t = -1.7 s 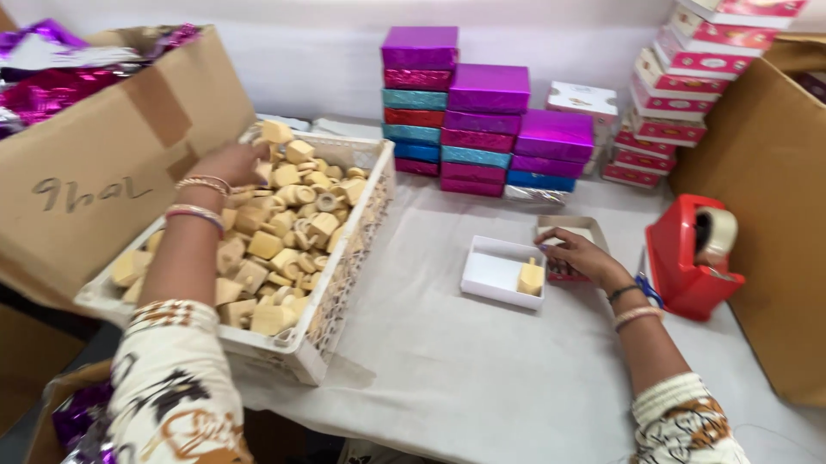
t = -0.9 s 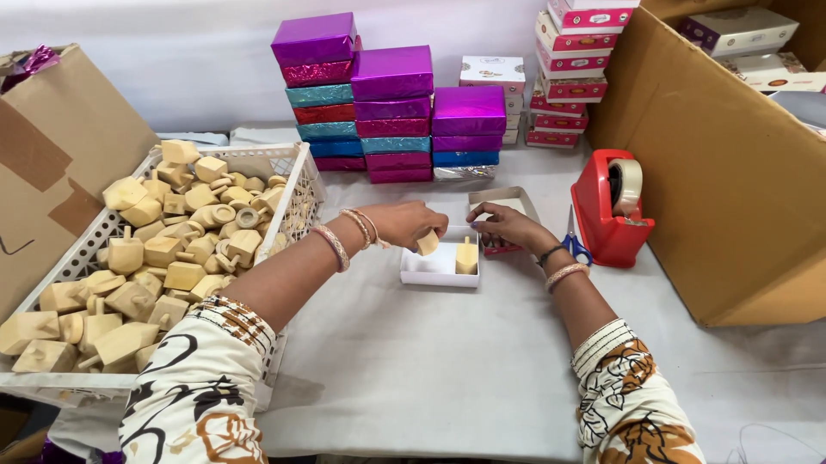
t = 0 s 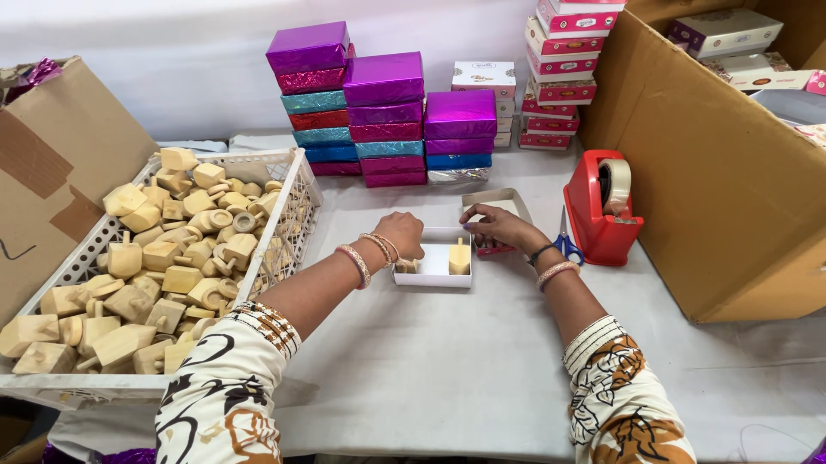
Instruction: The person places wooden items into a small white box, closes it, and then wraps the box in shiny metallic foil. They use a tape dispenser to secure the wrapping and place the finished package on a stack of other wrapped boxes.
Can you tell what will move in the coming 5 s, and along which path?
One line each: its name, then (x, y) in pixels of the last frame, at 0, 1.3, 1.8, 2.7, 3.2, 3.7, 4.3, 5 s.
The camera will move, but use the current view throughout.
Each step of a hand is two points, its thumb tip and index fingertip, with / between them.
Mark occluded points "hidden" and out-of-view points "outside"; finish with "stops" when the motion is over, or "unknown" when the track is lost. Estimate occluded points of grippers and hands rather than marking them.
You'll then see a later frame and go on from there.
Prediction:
small round wooden pieces: hidden hidden hidden (289, 180) (476, 173) (443, 193) (448, 193) (438, 199)
left hand: (414, 253)/(409, 240) (210, 199)/(208, 201) (213, 277)/(220, 261) (292, 189)/(278, 182) (469, 179)/(474, 164) (438, 195)/(448, 177) (443, 193)/(449, 178) (441, 210)/(441, 190)
right hand: (465, 226)/(462, 225) (471, 223)/(465, 223) (472, 223)/(465, 224) (467, 201)/(462, 202) (493, 166)/(479, 167) (470, 192)/(465, 188) (458, 195)/(452, 185) (452, 202)/(449, 189)

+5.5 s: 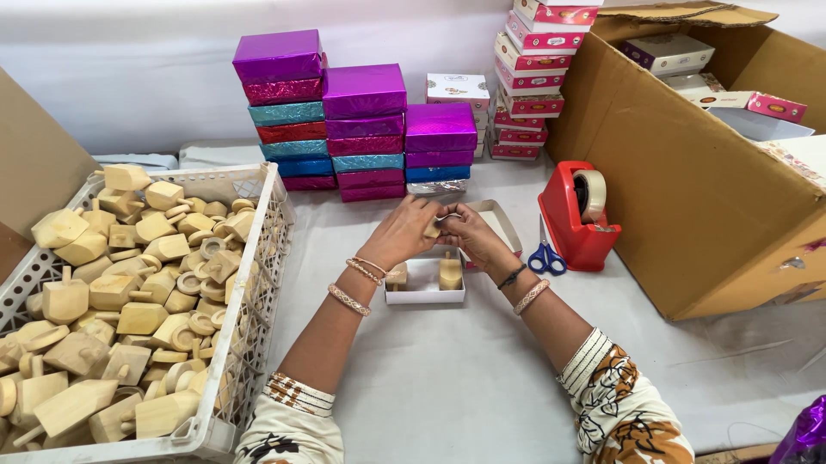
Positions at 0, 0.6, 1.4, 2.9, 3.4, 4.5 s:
small round wooden pieces: (432, 229) (426, 262) (424, 266) hidden hidden hidden
printed box lid: (492, 231) (492, 231) (479, 234) (429, 261) (431, 262) (464, 264)
left hand: (433, 240)/(439, 211) (424, 268)/(427, 242) (423, 273)/(425, 245) (410, 229)/(406, 233) (417, 233)/(410, 237) (463, 251)/(453, 229)
right hand: (442, 218)/(441, 212) (459, 208)/(459, 202) (490, 268)/(483, 255) (456, 241)/(457, 234) (454, 247)/(454, 238) (486, 229)/(486, 208)

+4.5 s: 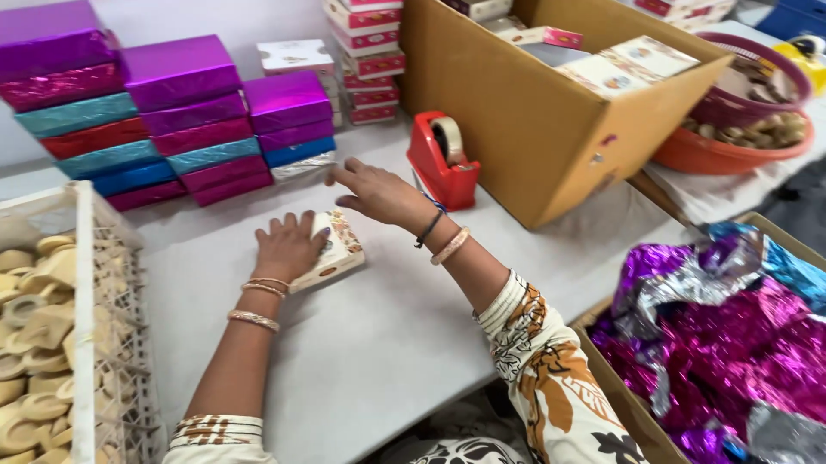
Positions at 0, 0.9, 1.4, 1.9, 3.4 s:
printed box lid: (325, 250) (317, 253) (301, 243) (312, 227) (315, 231)
left hand: (328, 235)/(312, 215) (230, 90)/(214, 77) outside outside outside
right hand: (340, 207)/(334, 185) (338, 280)/(291, 250) (326, 270)/(285, 244) (338, 249)/(295, 226) (337, 260)/(293, 233)

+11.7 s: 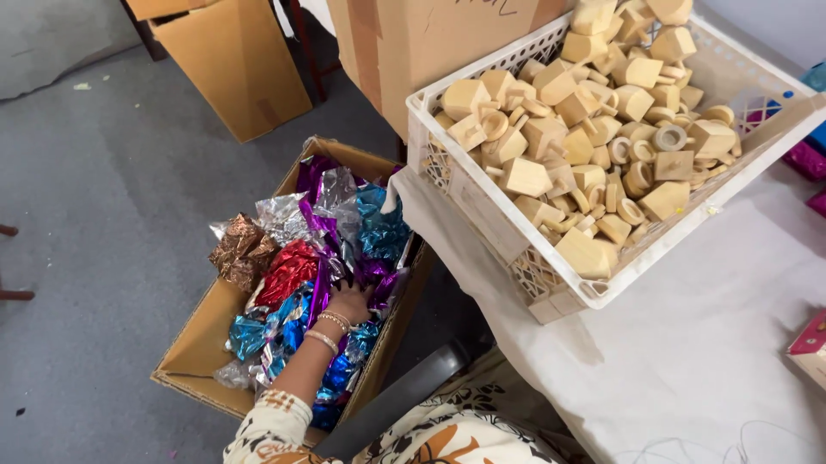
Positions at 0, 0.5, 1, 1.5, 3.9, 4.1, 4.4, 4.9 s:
printed box lid: (813, 348) outside outside outside outside outside outside hidden
silver foil sheet with purple back: (336, 200) (321, 188) (312, 130) (316, 133) hidden hidden outside (784, 305)
crumpled purple foil: (348, 273) (352, 291) (352, 291) (352, 291) (352, 291) (352, 291) (352, 291) hidden
left hand: (370, 315)/(372, 285) (334, 197)/(315, 181) (294, 116)/(293, 110) (281, 114)/(280, 119) unknown

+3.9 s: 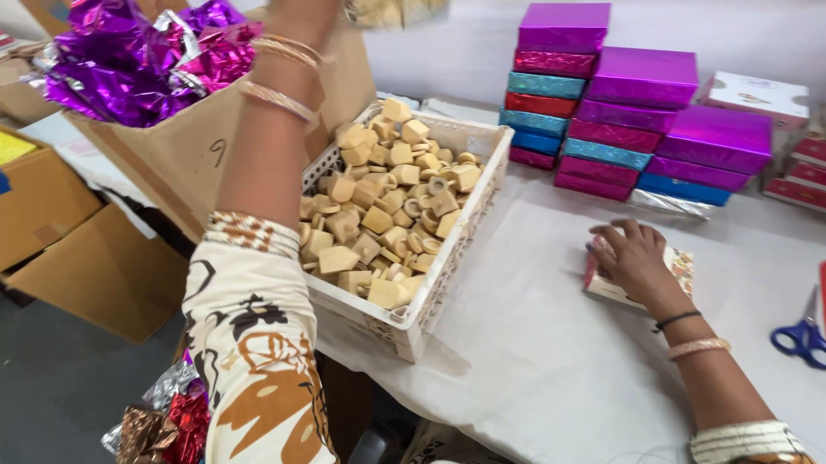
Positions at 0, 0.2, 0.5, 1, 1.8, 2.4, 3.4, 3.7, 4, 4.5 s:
silver foil sheet with purple back: hidden hidden (616, 206) (604, 256) (606, 267) (603, 271) (602, 272) (597, 273) (592, 278) (581, 285)
right hand: (594, 248)/(593, 230) (631, 204)/(606, 199) (705, 190)/(714, 163) (723, 198)/(716, 201) (716, 202)/(717, 202) (723, 201)/(727, 197) (710, 204)/(725, 201) (667, 261)/(659, 254) (642, 273)/(632, 265) (634, 271)/(628, 233)

